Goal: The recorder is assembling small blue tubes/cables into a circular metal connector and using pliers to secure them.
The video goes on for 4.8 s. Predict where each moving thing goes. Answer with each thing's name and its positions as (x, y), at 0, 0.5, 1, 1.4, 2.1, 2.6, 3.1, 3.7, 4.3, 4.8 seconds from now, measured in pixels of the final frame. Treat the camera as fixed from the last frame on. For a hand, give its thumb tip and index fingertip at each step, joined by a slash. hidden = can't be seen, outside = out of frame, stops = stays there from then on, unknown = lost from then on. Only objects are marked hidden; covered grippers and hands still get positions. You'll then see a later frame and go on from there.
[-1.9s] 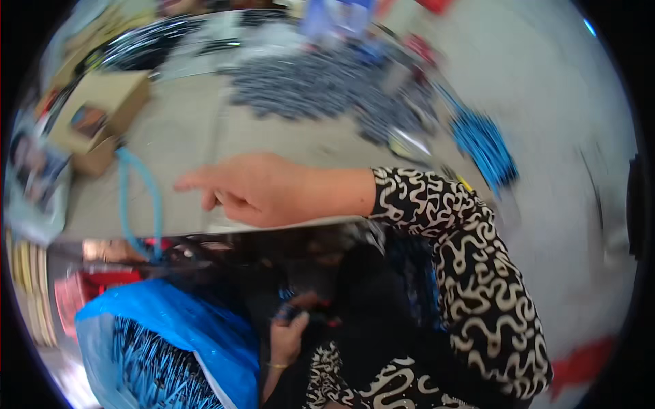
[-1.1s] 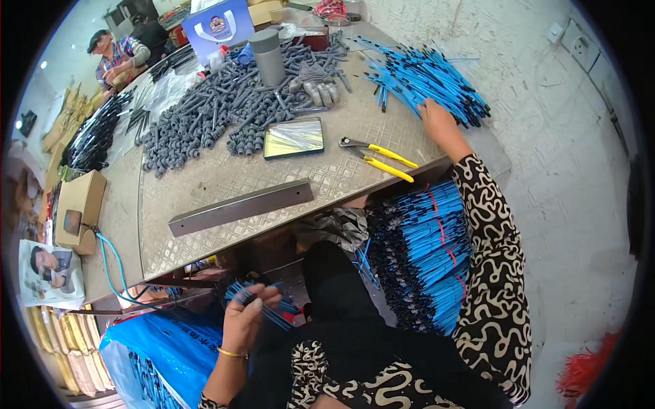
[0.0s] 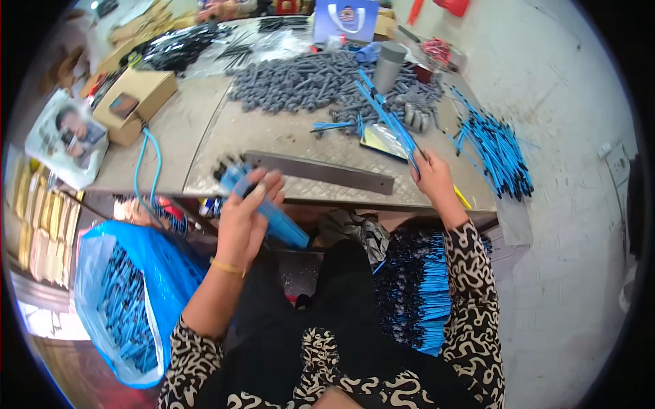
bundle of blue ribs with black tips: (260, 204) (281, 193) (264, 199) (222, 226) (208, 193) (269, 224) (264, 201) (223, 185) (243, 262) (220, 299)
small handful of blue ribs: (389, 119) (431, 96) (309, 200) (239, 208) hidden hidden hidden hidden hidden hidden
few loose blue ribs: (343, 126) (324, 156) (324, 156) (300, 147) (342, 209) (308, 234) (297, 214) (298, 208) hidden hidden
left hand: (261, 188)/(262, 171) (288, 173)/(284, 161) (261, 183)/(264, 174) (207, 227)/(214, 216) (198, 164)/(204, 151) (218, 176)/(239, 167) (259, 190)/(266, 165) (221, 168)/(220, 156) (218, 244)/(231, 224) (288, 327)/(297, 312)
right hand: (413, 154)/(410, 162) (434, 125)/(436, 130) (349, 228)/(342, 244) (327, 164)/(326, 157) (362, 205)/(358, 206) (326, 248)/(332, 246) (320, 229)/(303, 225) (320, 243)/(318, 237) (310, 287)/(305, 209) (290, 295)/(271, 239)

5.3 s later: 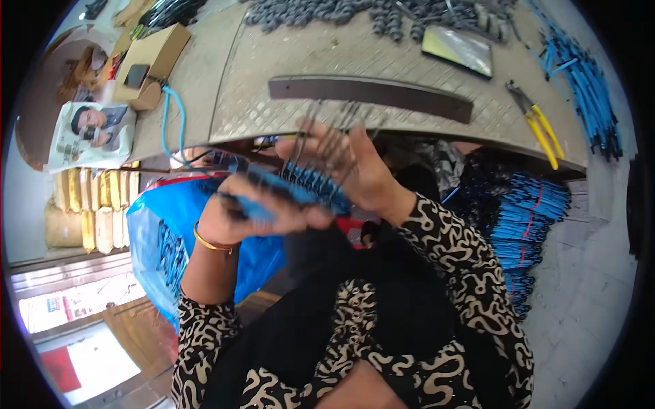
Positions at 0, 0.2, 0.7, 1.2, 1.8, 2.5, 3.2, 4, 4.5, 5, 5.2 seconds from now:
bundle of blue ribs with black tips: (290, 187) (318, 118) (330, 130) (329, 118) (328, 117) (330, 116) (333, 120) (332, 127) (338, 120) (336, 122) (332, 115)
long dark metal bar: (372, 92) (372, 92) (351, 93) (357, 91) stops
thin silver wire: hidden hidden hidden (453, 40) (341, 90) (343, 91) (332, 97) (320, 109) (327, 100) (320, 100) (318, 92)
left hand: (281, 189)/(295, 172) (318, 129)/(336, 113) (340, 158)/(356, 139) (336, 135)/(352, 116) (342, 128)/(352, 108) (345, 133)/(355, 114) (349, 139)/(360, 118) (355, 146)/(366, 130) (353, 136)/(364, 128) (350, 142)/(362, 127) (348, 132)/(360, 116)
right hand: (350, 113)/(291, 124) (395, 46)/(395, 40) (422, 85)/(417, 73) (456, 41)/(462, 42) (378, 91)/(366, 78) (387, 96)/(364, 78) (375, 105)/(353, 89) (359, 118)/(347, 101) (369, 71)/(361, 47) (457, 44)/(463, 46) (456, 24)/(460, 25)

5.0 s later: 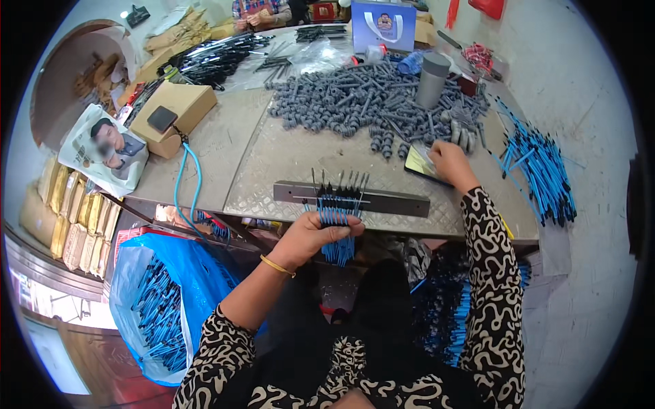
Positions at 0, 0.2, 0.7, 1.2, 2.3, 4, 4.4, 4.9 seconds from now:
thin silver wire: (327, 198) (327, 192) (322, 198) (326, 202) hidden (334, 222) (330, 222) (347, 232)
thin silver wire: hidden (430, 144) (363, 190) (361, 191) (349, 199) (346, 203) (348, 208) (353, 210)
right hand: (431, 156)/(436, 156) (433, 139)/(436, 140) (386, 201)/(379, 192) (382, 200)/(373, 191) (374, 212)/(361, 197) (364, 213)/(356, 200) (363, 218)/(357, 204) (367, 218)/(362, 202)

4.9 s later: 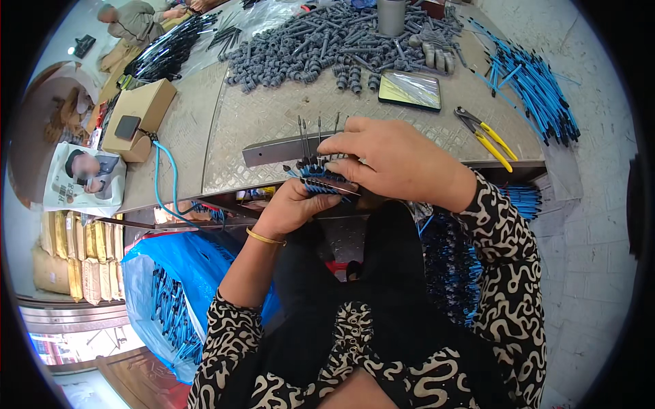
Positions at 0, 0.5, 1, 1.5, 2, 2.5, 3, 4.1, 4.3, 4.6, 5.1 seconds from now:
thin silver wire: (327, 185) (327, 188) (324, 187) (324, 189) (324, 191) (323, 190) (322, 192) (313, 153) (307, 154) (312, 156) (309, 160)
thin silver wire: (322, 160) (318, 160) (321, 159) (321, 160) (317, 160) (314, 159) (313, 161) (316, 136) (313, 137) (314, 140) (311, 144)
left hand: (338, 199)/(345, 187) (336, 201)/(343, 190) (335, 203)/(342, 193) (334, 203)/(341, 191) (333, 205)/(341, 194) (332, 206)/(339, 194) (333, 207)/(339, 198) (333, 185)/(343, 175) (333, 187)/(341, 176) (331, 189)/(339, 177) (326, 191)/(336, 179)
right hand: (340, 165)/(332, 148) (333, 165)/(324, 154) (332, 166)/(324, 158) (332, 166)/(326, 159) (324, 170)/(316, 159) (320, 169)/(308, 158) (320, 167)/(311, 156) (340, 134)/(343, 128) (337, 133)/(342, 128) (405, 82)/(410, 80) (408, 83)/(412, 81)

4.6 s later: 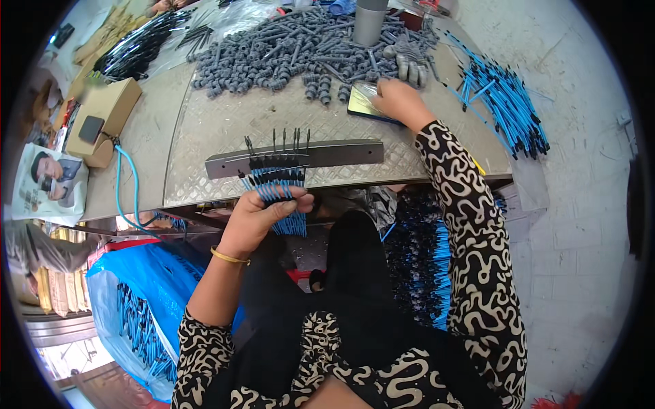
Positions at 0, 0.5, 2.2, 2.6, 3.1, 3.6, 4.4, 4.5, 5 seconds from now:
bundle of blue ribs with black tips: (279, 190) (274, 188) (274, 185) (271, 187) (259, 187) (255, 188) (251, 199) (255, 215) (263, 295)
thin silver wire: (273, 171) (270, 175) (270, 177) (265, 180) (251, 184) (244, 177) (236, 186) (248, 222) (237, 303)
thin silver wire: (276, 154) (272, 158) (274, 155) (269, 157) (248, 162) (236, 159) (237, 166) (257, 204) (228, 287)
thin silver wire: hidden (367, 92) (302, 129) (286, 131) (268, 134) (252, 136) hidden hidden hidden
left hand: (293, 206)/(302, 193) (288, 208)/(298, 195) (290, 206)/(301, 194) (288, 208)/(299, 197) (270, 213)/(281, 201) (263, 214)/(274, 201) (259, 220)/(270, 209) (266, 247)/(277, 235) (260, 321)/(264, 307)
right hand: (371, 93)/(377, 91) (374, 94)/(378, 92) (317, 132)/(309, 127) (302, 133)/(296, 129) (282, 133)/(279, 131) (256, 135)/(252, 135) (294, 158)/(269, 154) (301, 162)/(275, 161) (310, 299)/(291, 289)

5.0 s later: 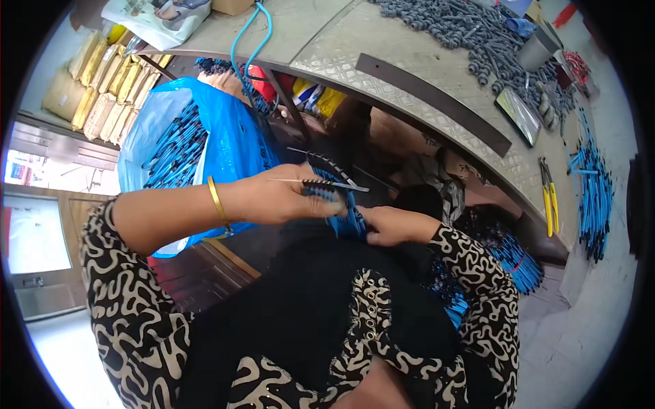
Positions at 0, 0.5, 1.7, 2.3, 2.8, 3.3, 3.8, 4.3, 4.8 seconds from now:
bundle of blue ribs with black tips: (336, 199) (378, 183) (392, 185) (395, 183) (372, 176) (370, 174) stops
thin silver wire: (322, 184) (386, 158) (408, 149) (409, 147) (391, 127) (383, 123) stops
thin silver wire: (325, 163) (367, 154) hidden hidden hidden hidden hidden hidden hidden
gray plastic round connector: hidden hidden (469, 70) (436, 71) (362, 116) (356, 114) (360, 107) (363, 111) (363, 119)
left hand: (335, 215)/(344, 205) (384, 186)/(384, 181) (468, 64)/(471, 64) (436, 60)/(442, 63) (359, 98)/(366, 102) (361, 103)/(362, 101) (365, 118)/(370, 102) (360, 124)/(372, 107) (359, 132)/(368, 114)
right hand: (365, 235)/(353, 216) (347, 199)/(356, 177) (385, 176)/(376, 180) (383, 176)/(376, 176) (366, 167)/(360, 169) (361, 165)/(356, 167) (356, 165)/(355, 167) (365, 159)/(354, 168) (365, 159)/(348, 176)

